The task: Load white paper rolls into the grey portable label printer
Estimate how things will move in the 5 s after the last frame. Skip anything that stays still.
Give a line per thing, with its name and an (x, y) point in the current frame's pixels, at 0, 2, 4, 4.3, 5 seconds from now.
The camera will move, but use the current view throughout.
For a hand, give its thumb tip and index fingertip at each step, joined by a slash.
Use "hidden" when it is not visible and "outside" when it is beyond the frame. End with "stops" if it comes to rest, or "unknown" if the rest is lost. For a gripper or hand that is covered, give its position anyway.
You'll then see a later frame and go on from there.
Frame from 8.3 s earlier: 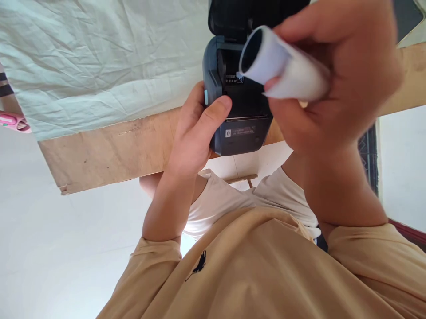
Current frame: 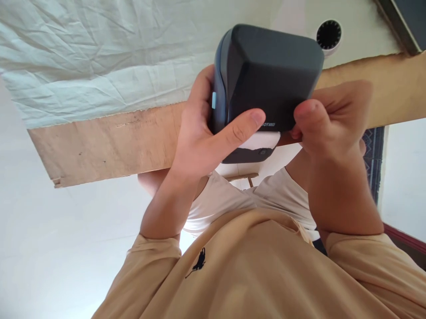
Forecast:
grey portable label printer: (261, 93) hidden hidden hidden (256, 72)

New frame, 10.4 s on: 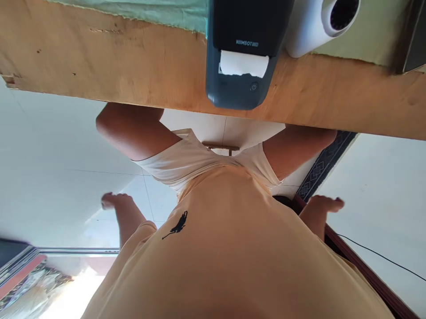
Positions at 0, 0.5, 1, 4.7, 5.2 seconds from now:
white paper roll with wide black core: (323, 25) (323, 25) (323, 25) (323, 25) (312, 33)

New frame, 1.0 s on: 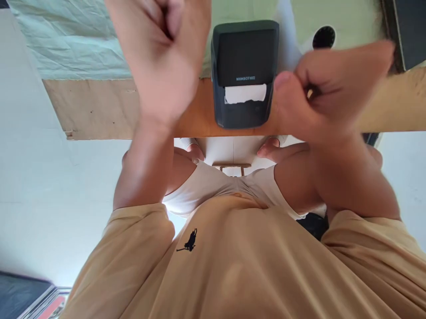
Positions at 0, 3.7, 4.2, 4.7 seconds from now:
white paper roll with wide black core: (319, 43) (319, 43) (303, 59) (298, 64)
white paper roll with narrow core: hidden (355, 18) (360, 1) (360, 1)
right hand: (271, 84)/(308, 108) (325, 46)/outside (281, 82)/(285, 57) (280, 88)/(281, 64)

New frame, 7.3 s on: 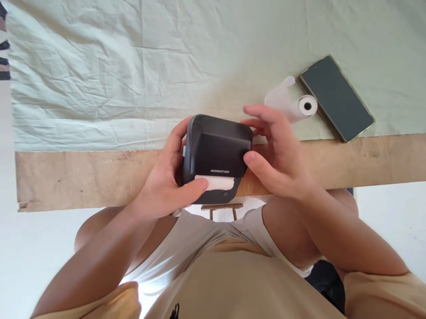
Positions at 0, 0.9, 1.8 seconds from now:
grey portable label printer: (216, 159) (214, 160) (223, 153)
left hand: (210, 188)/(203, 122) (164, 121)/(204, 138) (196, 153)/(208, 135)
right hand: (244, 158)/(244, 115) (232, 182)/(227, 124) (266, 157)/(272, 137)

